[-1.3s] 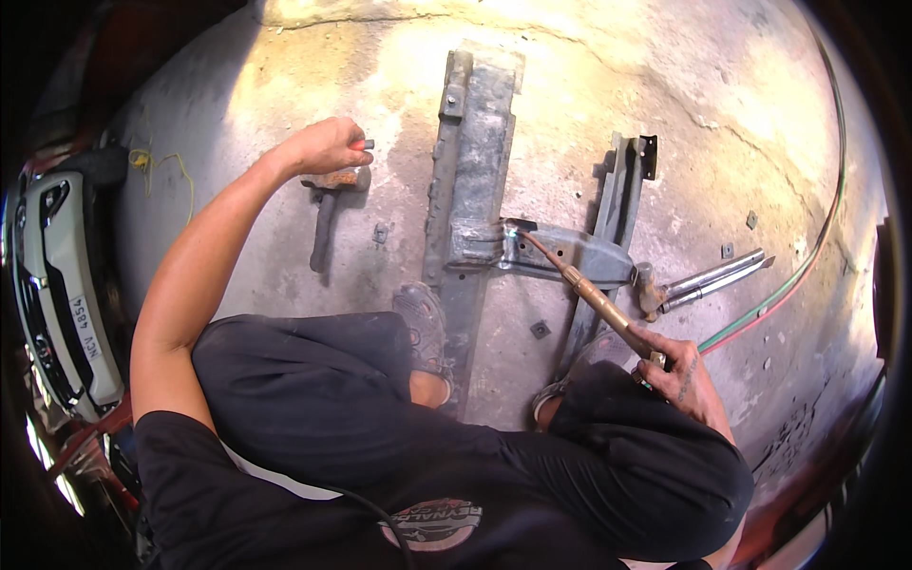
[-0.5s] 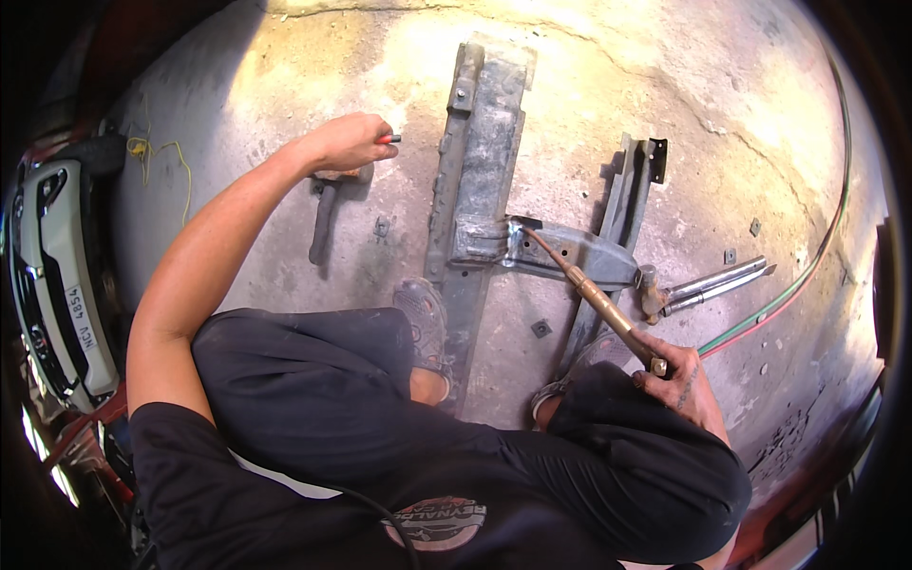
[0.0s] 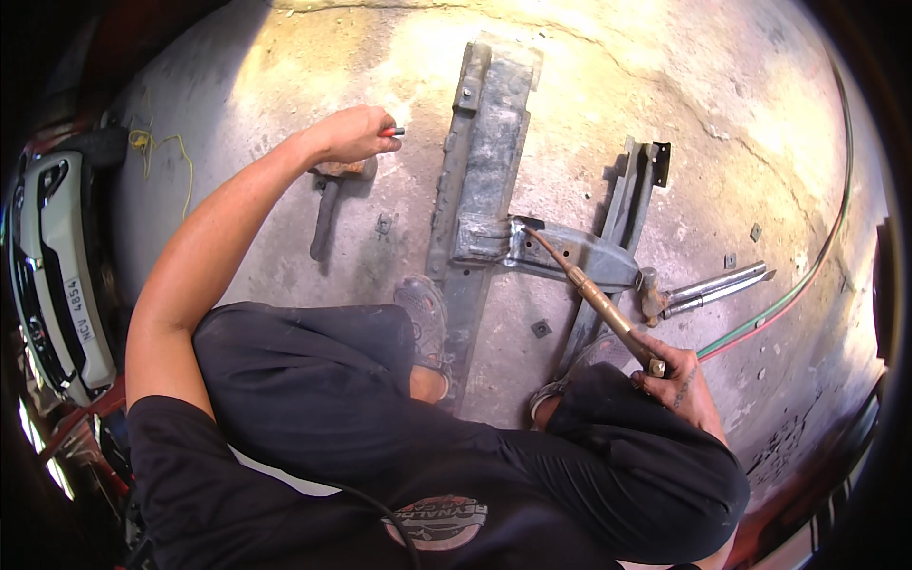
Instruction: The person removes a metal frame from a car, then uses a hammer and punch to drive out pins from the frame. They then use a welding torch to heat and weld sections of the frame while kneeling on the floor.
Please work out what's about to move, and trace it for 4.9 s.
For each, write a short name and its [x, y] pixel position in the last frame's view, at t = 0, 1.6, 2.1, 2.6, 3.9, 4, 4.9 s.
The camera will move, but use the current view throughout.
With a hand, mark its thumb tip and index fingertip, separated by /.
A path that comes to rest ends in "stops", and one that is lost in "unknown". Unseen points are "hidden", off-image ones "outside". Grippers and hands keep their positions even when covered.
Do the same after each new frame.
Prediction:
small red lighter: [392, 133] [391, 136] [390, 133] [389, 133] [375, 124] stops
left hand: [395, 145]/[374, 143] [394, 149]/[374, 148] [394, 145]/[373, 145] [393, 144]/[373, 144] [380, 136]/[357, 138] stops
right hand: [640, 382]/[637, 337] [632, 377]/[632, 336] [633, 370]/[632, 331] [639, 363]/[634, 330] [643, 376]/[635, 341] [643, 375]/[634, 342] [636, 384]/[633, 344]

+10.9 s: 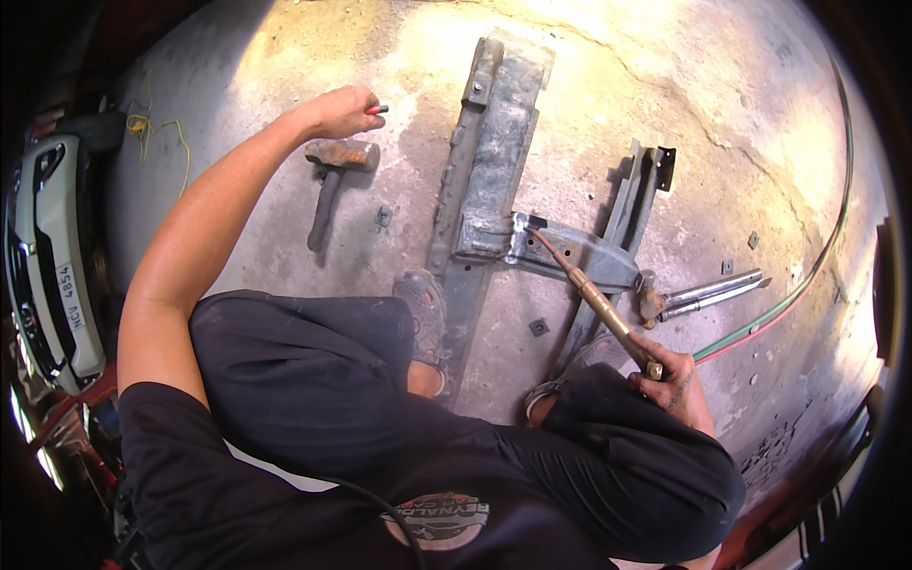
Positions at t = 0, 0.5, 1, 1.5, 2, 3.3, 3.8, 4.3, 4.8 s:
brass welding torch: [594, 296] [595, 293] [595, 293] [593, 289] [596, 286] [589, 310] stops

